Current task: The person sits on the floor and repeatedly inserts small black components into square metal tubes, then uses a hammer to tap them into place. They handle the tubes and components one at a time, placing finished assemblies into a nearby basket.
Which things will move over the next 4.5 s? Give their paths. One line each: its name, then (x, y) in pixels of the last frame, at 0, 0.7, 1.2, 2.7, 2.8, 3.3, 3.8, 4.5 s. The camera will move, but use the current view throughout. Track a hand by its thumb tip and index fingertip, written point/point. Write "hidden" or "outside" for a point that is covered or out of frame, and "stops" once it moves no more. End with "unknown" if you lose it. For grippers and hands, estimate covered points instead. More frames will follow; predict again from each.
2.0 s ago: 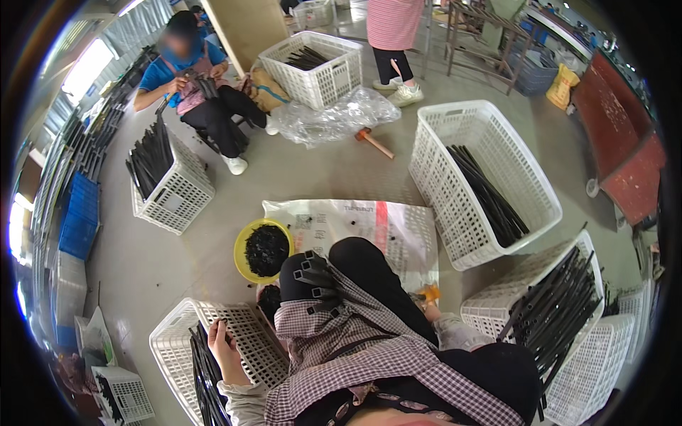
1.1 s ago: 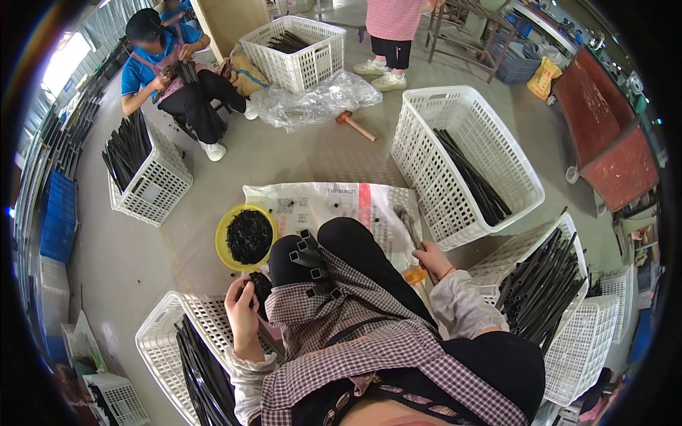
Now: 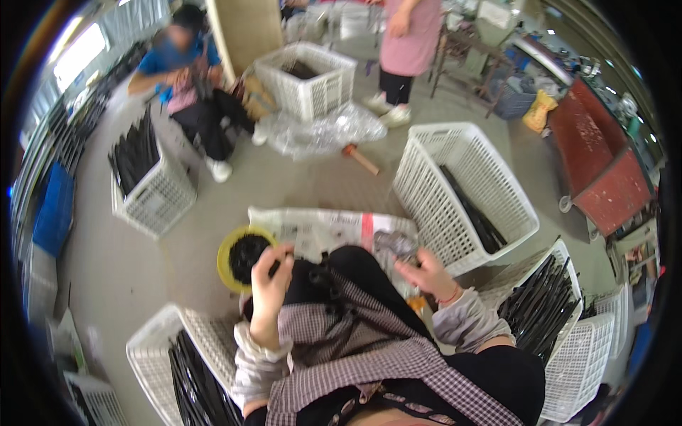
steel-headed hammer: (399, 247) (406, 266) (403, 268) (390, 275) (389, 277) (394, 278) (388, 275) (392, 280)
handful of small black plastic caps: (276, 266) (299, 260) (297, 265) (292, 273) (287, 273) (294, 256) (292, 257) (288, 258)
left hand: (290, 259)/(292, 252) (314, 260)/(315, 243) (312, 261)/(322, 244) (308, 272)/(309, 254) (306, 275)/(305, 251) (317, 250)/(320, 253) (318, 252)/(326, 263) (308, 255)/(312, 256)
right hand: (398, 266)/(392, 255) (403, 284)/(403, 274) (401, 285)/(400, 271) (392, 289)/(392, 280) (392, 290)/(392, 281) (394, 297)/(392, 285) (388, 291)/(387, 284) (392, 295)/(393, 285)

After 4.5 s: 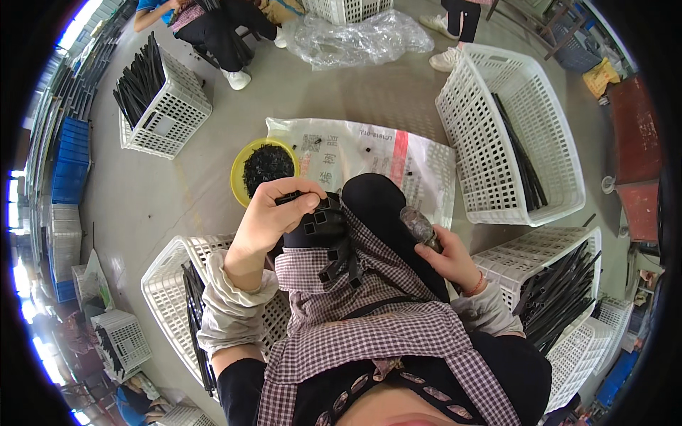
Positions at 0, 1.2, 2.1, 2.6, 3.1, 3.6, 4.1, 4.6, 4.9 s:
steel-headed hammer: (420, 227) (422, 220) (377, 188) (382, 156) (426, 191) (441, 199) (441, 205) (438, 207) (433, 207)
handful of small black plastic caps: (289, 198) (298, 200) (304, 204) (304, 208) (297, 229) (286, 229) (297, 228) (307, 226) (305, 225)
left hand: (314, 196)/(321, 196) (324, 198)/(330, 196) (309, 199)/(315, 189) (311, 203)/(321, 194) (320, 228)/(313, 209) (303, 222)/(306, 204) (305, 222)/(320, 199) (324, 227)/(317, 208) (327, 224)/(318, 206)
right hand: (416, 248)/(420, 234) (420, 246)/(421, 232) (385, 231)/(384, 187) (380, 198)/(402, 179) (426, 220)/(450, 213) (443, 215)/(448, 217) (442, 220)/(446, 223) (440, 224)/(447, 225) (437, 227)/(443, 225)

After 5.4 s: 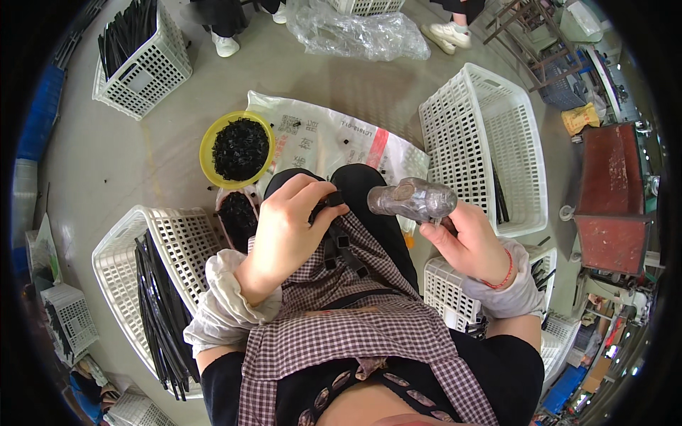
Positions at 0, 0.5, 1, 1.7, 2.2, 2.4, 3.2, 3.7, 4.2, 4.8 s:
steel-headed hammer: (416, 201) (395, 195) (381, 188) (398, 185) (407, 184) (402, 181) (389, 186) (356, 187) (428, 187) (437, 201)
bunch of black square metal tubes: (339, 232) (335, 232) (326, 243) (343, 245) (339, 234) (338, 232) (337, 234) (336, 231) (336, 231) (346, 230)
handful of small black plastic caps: (319, 210) (312, 212) (317, 204) (313, 204) (314, 206) (314, 206) (321, 205) (278, 205) (293, 218) (314, 216)
left hand: (340, 211)/(329, 189) (336, 211)/(329, 189) (337, 208)/(328, 191) (343, 207)/(336, 186) (347, 211)/(334, 183) (346, 208)/(337, 183) (355, 212)/(338, 181) (306, 204)/(297, 190) (293, 196)/(307, 192) (328, 223)/(323, 205)
right hand: (419, 231)/(423, 207) (400, 227)/(404, 198) (393, 222)/(401, 195) (412, 219)/(416, 186) (414, 216)/(426, 201) (409, 214)/(421, 195) (399, 219)/(410, 199) (372, 216)/(401, 203) (430, 217)/(442, 205) (440, 227)/(452, 219)

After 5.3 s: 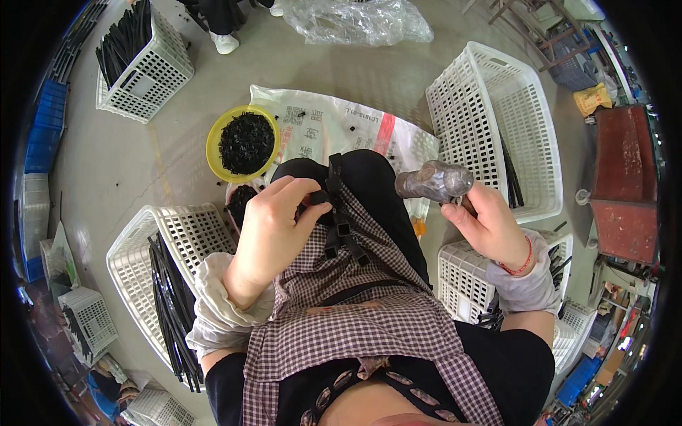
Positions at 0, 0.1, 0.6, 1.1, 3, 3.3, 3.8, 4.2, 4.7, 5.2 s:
steel-headed hammer: (437, 183) (436, 184) (416, 183) (371, 183) (381, 181) (369, 200) (409, 189) (434, 206) (437, 211) (443, 214)
bunch of black square metal tubes: (339, 215) (339, 215) (337, 220) (339, 221) (351, 234) (357, 232) (352, 224) stops
handful of small black plastic caps: (306, 206) (306, 206) (313, 204) (314, 208) (325, 214) (327, 211) (308, 229) (303, 232) (302, 225) (300, 235)
left hand: (322, 209)/(317, 187) (324, 206)/(318, 185) (330, 206)/(320, 186) (337, 209)/(331, 186) (354, 218)/(346, 192) (355, 219)/(345, 190) (306, 199)/(314, 194) (299, 200)/(313, 208) (307, 222)/(315, 210) (330, 234)/(324, 210)
right hand: (441, 210)/(458, 202) (440, 211)/(457, 203) (421, 215)/(431, 193) (383, 220)/(391, 187) (397, 227)/(406, 185) (384, 231)/(416, 210) (410, 233)/(429, 205) (435, 237)/(446, 219) (438, 238)/(450, 226) (444, 238)/(456, 231)

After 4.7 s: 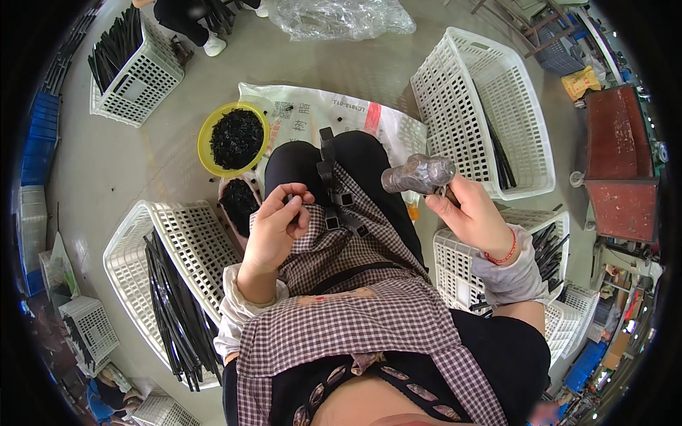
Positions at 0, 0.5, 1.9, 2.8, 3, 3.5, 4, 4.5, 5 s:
steel-headed hammer: (421, 176) (428, 179) (423, 183) (446, 215) (369, 180) (386, 187) (427, 191) (412, 211) (392, 219)
handful of small black plastic caps: (290, 202) (286, 206) (318, 213) (270, 204) (279, 203) (289, 214) (324, 223) (324, 221) (330, 221)
left hand: (295, 198)/(302, 187) (315, 204)/(308, 181) (338, 209)/(333, 188) (291, 204)/(283, 191) (285, 205)/(289, 189) (299, 225)/(295, 204) (322, 232)/(325, 214) (327, 235)/(324, 205) (335, 232)/(329, 212)
right hand: (424, 201)/(436, 191) (431, 203)/(443, 197) (427, 208)/(438, 198) (410, 234)/(418, 204) (381, 208)/(408, 187) (394, 218)/(412, 196) (427, 222)/(441, 203) (417, 240)/(422, 210) (399, 253)/(402, 210)

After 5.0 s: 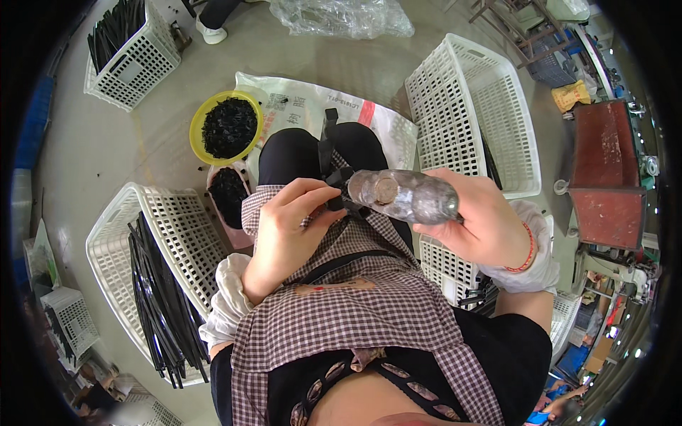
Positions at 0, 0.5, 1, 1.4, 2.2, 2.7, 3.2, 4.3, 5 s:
steel-headed hammer: (404, 197) (445, 219) (393, 197) (478, 117) (458, 162) (447, 162) (449, 183) (452, 198) (408, 222)
bunch of black square metal tubes: (337, 170) (337, 174) (345, 164) (345, 164) (345, 164) (345, 164) (333, 171) (336, 156) (343, 173)
left hand: (338, 216)/(335, 194) (325, 218)/(317, 185) (302, 212)/(297, 187) (250, 177)/(250, 173) (246, 157)/(247, 154) (233, 133)/(234, 123) (314, 215)/(332, 196) (348, 227)/(382, 180) (375, 228)/(320, 140)
right hand: (410, 232)/(414, 189) (424, 253)/(425, 196) (395, 233)/(395, 202) (478, 144)/(470, 126) (459, 172)/(462, 185) (447, 175)/(449, 190) (448, 196)/(448, 210) (452, 219)/(451, 221) (417, 250)/(428, 228)

